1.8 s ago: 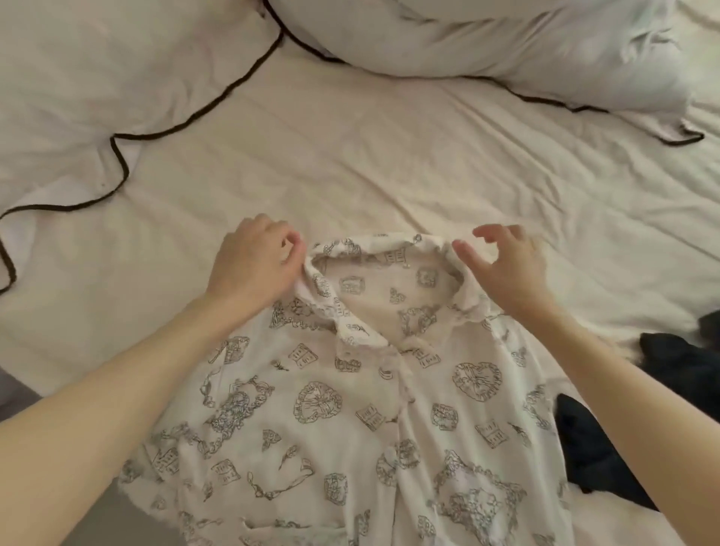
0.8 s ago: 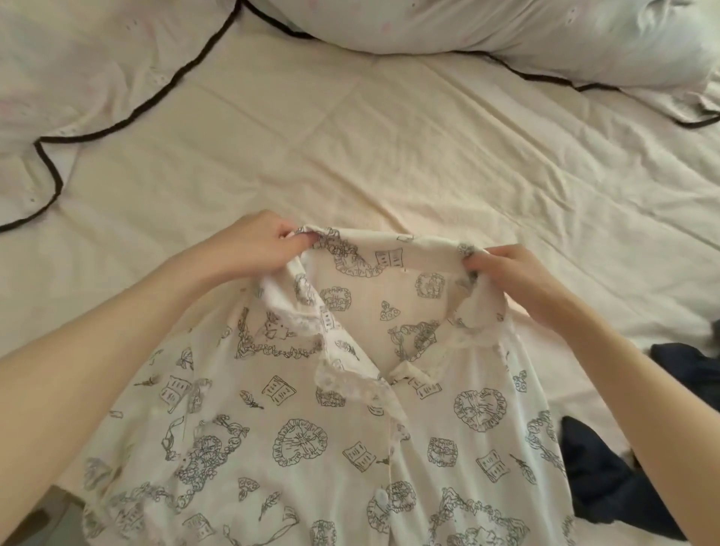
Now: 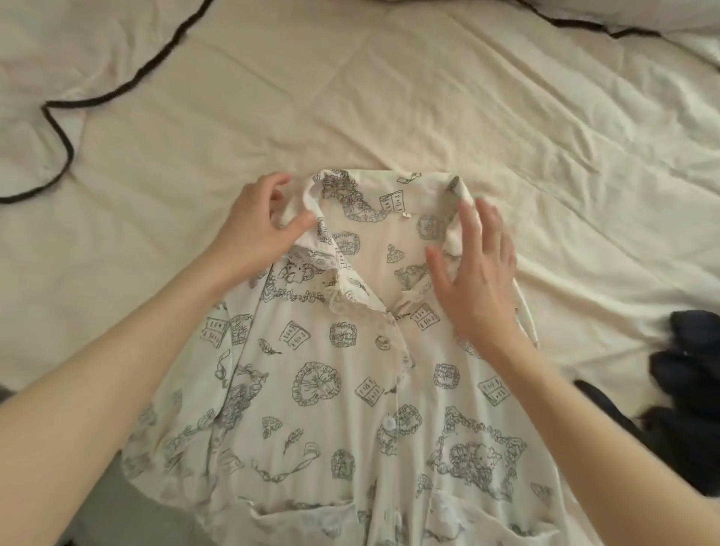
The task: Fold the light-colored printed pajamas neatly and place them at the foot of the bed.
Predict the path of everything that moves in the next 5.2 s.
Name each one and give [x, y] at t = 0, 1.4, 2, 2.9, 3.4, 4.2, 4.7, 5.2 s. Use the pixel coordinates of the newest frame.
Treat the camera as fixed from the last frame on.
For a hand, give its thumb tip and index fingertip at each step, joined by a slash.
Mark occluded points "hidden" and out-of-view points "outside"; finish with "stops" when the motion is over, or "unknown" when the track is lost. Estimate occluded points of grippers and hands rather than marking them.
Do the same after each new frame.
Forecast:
light printed pajama shirt: [388, 400] [358, 424] [348, 433] [377, 427] [384, 429] [398, 445] [374, 410] [376, 399]
left hand: [314, 210]/[290, 174] [94, 276]/[101, 280] [78, 365]/[75, 321] outside/[458, 525] [483, 525]/[479, 530] outside/[547, 544] outside outside
right hand: [431, 246]/[464, 199] [160, 425]/[180, 369] [251, 467]/[266, 415] outside outside outside outside outside

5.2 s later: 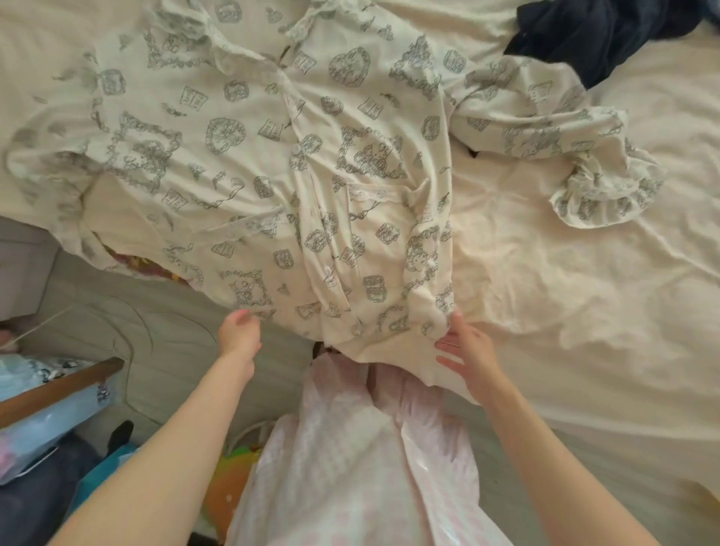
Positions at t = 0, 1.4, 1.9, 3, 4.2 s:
light printed pajama shirt: [299, 158] [284, 174] [293, 171] [285, 170] [290, 173]
left hand: [251, 319]/[246, 309] [146, 351]/[155, 347] [248, 341]/[249, 332] [300, 343]/[301, 341] [270, 231]/[271, 230]
right hand: [450, 313]/[438, 326] [457, 339]/[445, 333] [423, 319]/[412, 322] [475, 316]/[451, 317] [287, 239]/[290, 237]

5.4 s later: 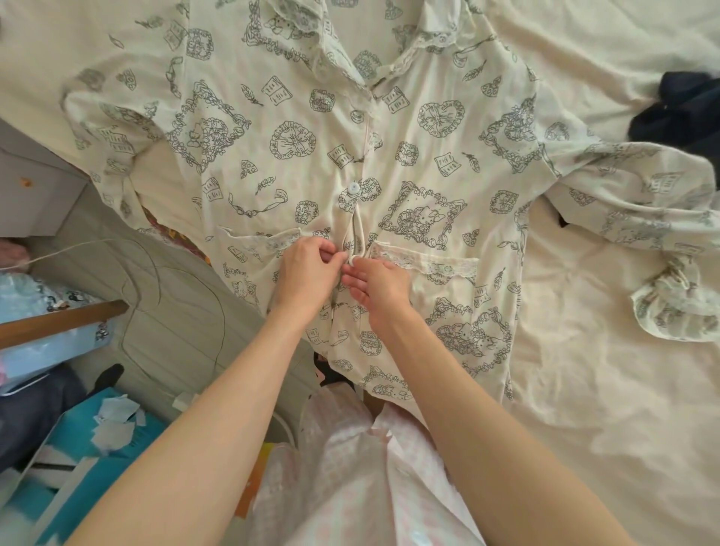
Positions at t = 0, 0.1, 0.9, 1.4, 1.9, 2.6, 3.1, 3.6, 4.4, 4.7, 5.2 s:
light printed pajama shirt: [354, 188] [354, 188] [352, 187] [350, 186] [354, 185] [352, 187] [352, 189] [356, 189] [349, 195] stops
left hand: [343, 250]/[337, 250] [337, 251]/[335, 249] [333, 256]/[331, 254] [329, 258]/[335, 257] [344, 259]/[343, 248] [337, 252]/[327, 242] [318, 280]/[311, 274] [316, 303]/[318, 298] [316, 310]/[316, 310] [306, 318]/[309, 322] [305, 315]/[311, 316]
right hand: [351, 261]/[353, 261] [352, 261]/[352, 261] [345, 265]/[344, 265] [339, 262]/[334, 265] [346, 254]/[334, 267] [344, 261]/[340, 264] [355, 304]/[345, 300] [330, 301]/[336, 304] [341, 317]/[338, 321] [319, 318]/[320, 323] [319, 318]/[312, 324]

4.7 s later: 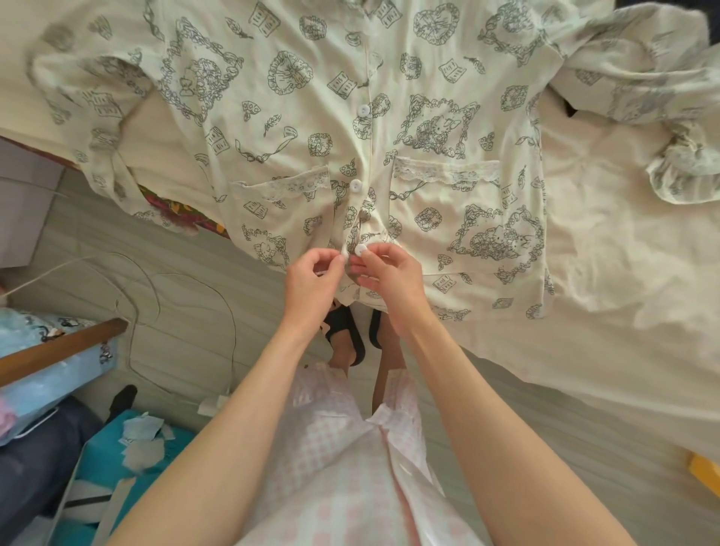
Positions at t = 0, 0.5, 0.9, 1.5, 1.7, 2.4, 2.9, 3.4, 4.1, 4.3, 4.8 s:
light printed pajama shirt: [364, 115] [365, 113] [365, 109] [365, 109] [364, 110] [360, 115] [360, 116] [365, 113] [377, 111] [398, 99] [402, 81]
left hand: [342, 254]/[346, 256] [340, 252]/[349, 247] [354, 250]/[357, 242] [364, 255]/[368, 250] [350, 253]/[345, 246] [331, 307]/[331, 291] [369, 296]/[372, 276] [400, 303]/[410, 273] [475, 202]/[486, 163] [491, 193]/[489, 163] outside/[473, 16]
right hand: [358, 247]/[360, 252] [356, 251]/[351, 255] [362, 248]/[355, 253] [375, 244]/[366, 254] [386, 251]/[379, 254] [472, 300]/[467, 310] [540, 289]/[561, 287] [568, 312]/[559, 313] [684, 182]/[666, 181] outside [532, 220]/[515, 230]

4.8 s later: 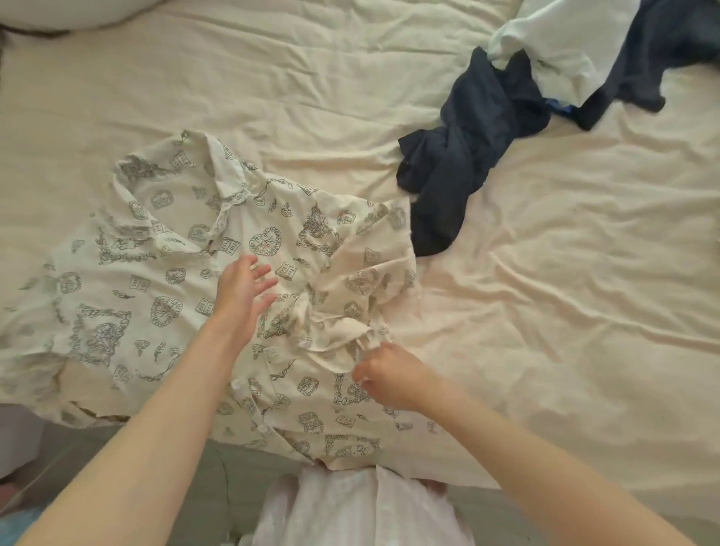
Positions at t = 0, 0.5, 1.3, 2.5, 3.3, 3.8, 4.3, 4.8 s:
left hand: [253, 255]/[264, 258] [315, 299]/[317, 299] [152, 420]/[154, 428] [308, 213]/[292, 197] [276, 200]/[266, 210] [253, 189]/[260, 194] [291, 191]/[280, 207] [239, 200]/[248, 199]
right hand: [368, 373]/[363, 379] [402, 282]/[390, 292] [298, 290]/[297, 297] [316, 253]/[305, 256] [300, 260]/[304, 270] [342, 258]/[331, 257] [328, 255]/[322, 255] [343, 245]/[337, 240]

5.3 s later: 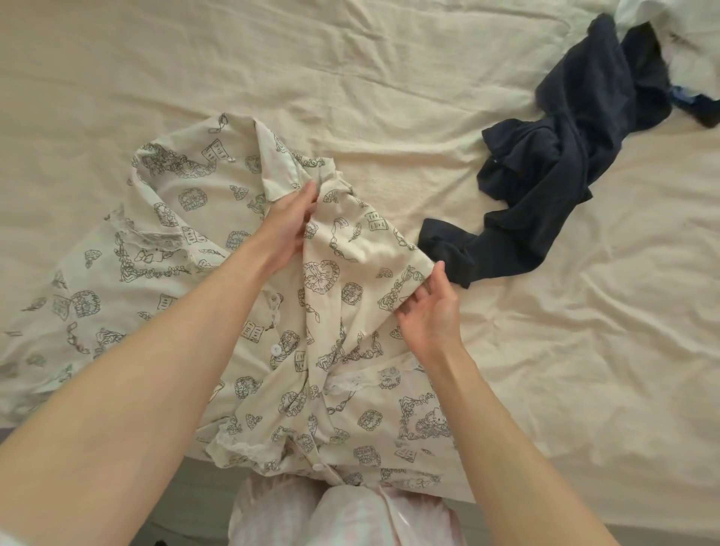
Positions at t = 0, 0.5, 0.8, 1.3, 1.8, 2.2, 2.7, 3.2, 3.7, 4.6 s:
light printed pajama shirt: [276, 326] [281, 321] [284, 326] [278, 317] [267, 329] [260, 350] [252, 352] [254, 360] [254, 346] [172, 426]
left hand: [317, 179]/[337, 189] [340, 154]/[347, 149] [335, 221]/[315, 209] [263, 282]/[273, 299] [246, 353]/[259, 366] [261, 415]/[259, 421] [220, 425]/[226, 422] [178, 477]/[182, 458] outside outside
right hand: [435, 262]/[404, 259] [423, 250]/[415, 244] [396, 273]/[384, 271] [348, 332]/[336, 336] [321, 366]/[311, 372] [316, 382]/[302, 395] [290, 437]/[291, 434] [290, 461]/[312, 436] [149, 421]/[151, 377] outside/[19, 539]

